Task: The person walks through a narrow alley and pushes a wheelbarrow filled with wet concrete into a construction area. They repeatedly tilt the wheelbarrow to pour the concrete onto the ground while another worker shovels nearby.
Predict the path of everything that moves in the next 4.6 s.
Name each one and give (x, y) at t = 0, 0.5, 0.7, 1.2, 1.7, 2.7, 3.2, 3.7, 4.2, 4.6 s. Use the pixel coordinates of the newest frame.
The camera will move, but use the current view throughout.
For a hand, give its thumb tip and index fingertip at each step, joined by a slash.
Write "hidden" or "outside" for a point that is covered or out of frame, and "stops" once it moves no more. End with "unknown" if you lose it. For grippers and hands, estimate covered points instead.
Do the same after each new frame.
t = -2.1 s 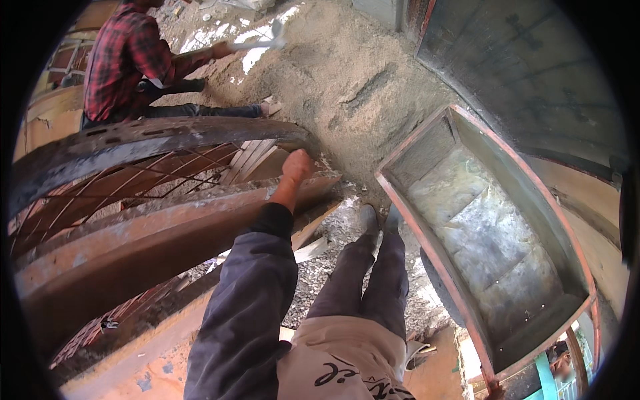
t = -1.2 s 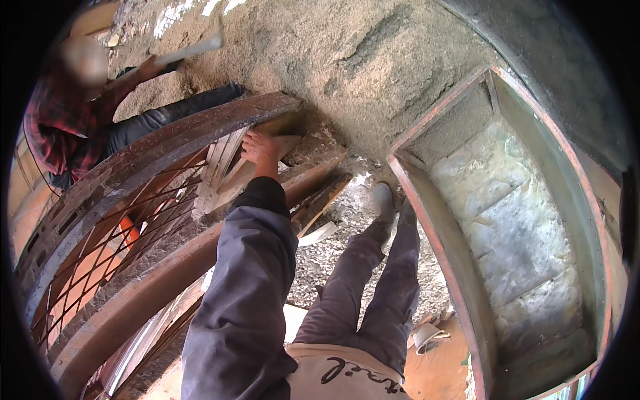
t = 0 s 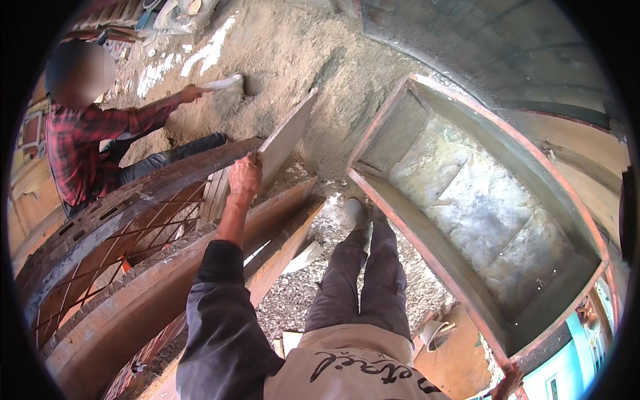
wooden board: (283, 142) (335, 110) (357, 124) (357, 148) (376, 148) (400, 143) (407, 154) (404, 150) (402, 144) (412, 127)
left hand: (261, 161)/(257, 160) (281, 146)/(279, 140) (317, 160)/(315, 153) (327, 183)/(321, 177) (351, 211)/(344, 201) (355, 267)/(349, 260) (357, 272)/(354, 268) (356, 273)/(355, 272) (355, 270)/(352, 269) (349, 263)/(349, 262)
right hand: (512, 376)/(517, 366) (516, 371)/(521, 365) (516, 371)/(522, 364) (512, 358)/(514, 353) (359, 166)/(382, 168) (425, 139)/(412, 135) (418, 134)/(410, 137) (416, 127)/(411, 131) (402, 131)/(393, 126) (362, 200)/(353, 184)

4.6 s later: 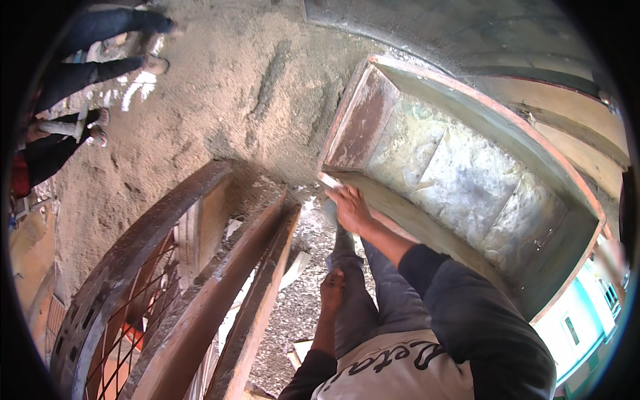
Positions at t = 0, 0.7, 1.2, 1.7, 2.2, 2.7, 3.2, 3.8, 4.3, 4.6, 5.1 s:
orange metal wheelbarrow: (462, 182) (462, 182) (462, 182) (525, 180) (533, 188) (536, 198) (534, 197) (517, 199) (533, 255) (509, 235) (545, 281)
wooden board: (362, 120) (362, 120) (362, 120) (362, 120) (362, 120) (362, 120) (362, 120) (362, 120) (362, 120) (362, 120) (574, 352)
left hand: (341, 272)/(340, 269) (297, 243)/(297, 239) (323, 214)/(324, 213) (523, 280)/(523, 265) (554, 305)/(545, 293) (552, 305)/(542, 295) (550, 289)/(535, 290) (527, 301)/(519, 302) (516, 344)/(514, 335) (540, 377)/(541, 365) (527, 391)/(532, 376)
right hand: (341, 205)/(328, 190) (397, 272)/(394, 262) (404, 281)/(403, 270) (425, 309)/(424, 302) (432, 317)/(432, 311) (440, 312)/(437, 306) (485, 297)/(484, 290) (555, 261)/(555, 251) unknown

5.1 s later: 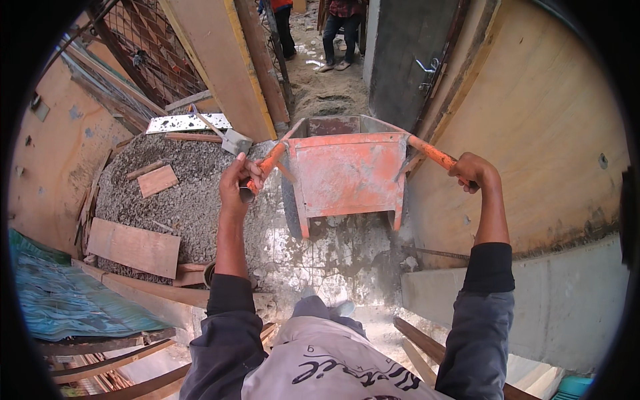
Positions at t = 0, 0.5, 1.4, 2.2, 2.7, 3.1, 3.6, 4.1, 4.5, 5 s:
orange metal wheelbarrow: (347, 168) (348, 175) (348, 208) (352, 239) (350, 268) (359, 237) (365, 234) (370, 226) (358, 239) (389, 257)
wooden board: (333, 127) (334, 128) (334, 152) (327, 171) hidden hidden hidden hidden hidden hidden
left hand: (240, 155)/(256, 172) (242, 185)/(257, 202) (225, 249)/(242, 270) (251, 343)/(274, 352) (270, 347)/(281, 329) (306, 349)/(306, 335) (309, 392)/(309, 392) (303, 389)/(303, 387) (252, 360)/(252, 352) (270, 252)/(269, 236)
right hand: (456, 174)/(461, 176) (459, 197)/(464, 200) (481, 240)/(482, 244) (494, 279)/(494, 276) (497, 259)/(496, 251) (495, 226)/(490, 222) (516, 228)/(513, 229) (520, 229)/(517, 228) (516, 233)/(510, 233) (526, 250)/(519, 250)

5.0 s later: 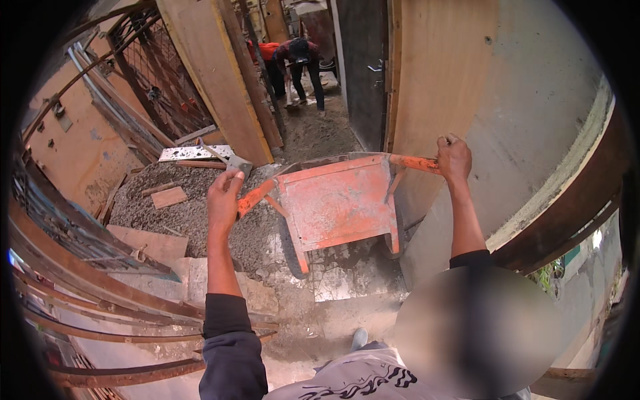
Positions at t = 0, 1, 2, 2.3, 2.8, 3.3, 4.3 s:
orange metal wheelbarrow: (337, 203) (317, 199) (301, 218) (300, 216) (300, 216) (309, 215) (301, 211)
left hand: (232, 177)/(233, 177) (189, 212)/(197, 211) (197, 218)/(205, 218) stops
right hand: (439, 140)/(439, 147) (411, 138)/(413, 148) (425, 145)/(426, 155) stops

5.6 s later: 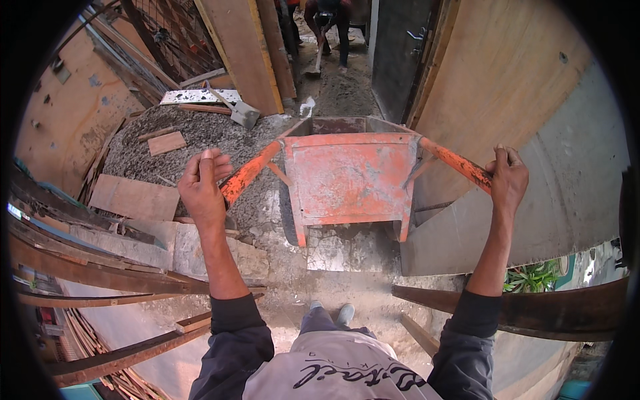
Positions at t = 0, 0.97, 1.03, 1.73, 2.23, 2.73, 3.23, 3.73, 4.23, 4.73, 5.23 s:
orange metal wheelbarrow: (349, 176) (349, 178) (350, 179) (353, 174) (351, 174) (353, 173) (361, 172) (333, 185) (329, 212) stops
wooden board: (339, 126) (337, 128) (338, 129) (341, 125) (340, 125) (344, 122) (350, 123) (309, 135) hidden hidden hidden
left hand: (206, 152)/(217, 150) (208, 152)/(219, 149) (208, 153)/(220, 151) (208, 151)/(219, 149) (208, 151)/(219, 150) (208, 149)/(220, 148) (214, 150)/(224, 149) (207, 160)/(218, 159) (226, 165)/(235, 168) (236, 162)/(246, 168) (236, 161)/(245, 166)

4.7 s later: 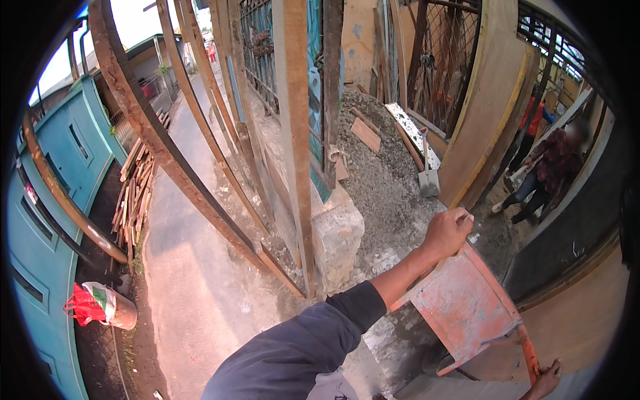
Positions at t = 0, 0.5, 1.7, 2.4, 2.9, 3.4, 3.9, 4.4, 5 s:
orange metal wheelbarrow: (462, 303) (461, 303) (499, 293) (512, 324) stops
left hand: (471, 219)/(467, 227) (470, 218)/(467, 225) (464, 199)/(467, 205) (465, 192)/(463, 193) (481, 206)/(483, 214) (485, 209)/(484, 217) (486, 211)/(485, 220) (488, 209)/(485, 218) (490, 223)/(481, 218)
right hand: (557, 359)/(546, 367) (556, 356)/(547, 365) (566, 353)/(559, 357) (571, 345)/(565, 348) (568, 349)/(562, 352) (567, 352)/(560, 356) (568, 354)/(560, 357) (568, 353)/(561, 355) (567, 349)/(561, 349)

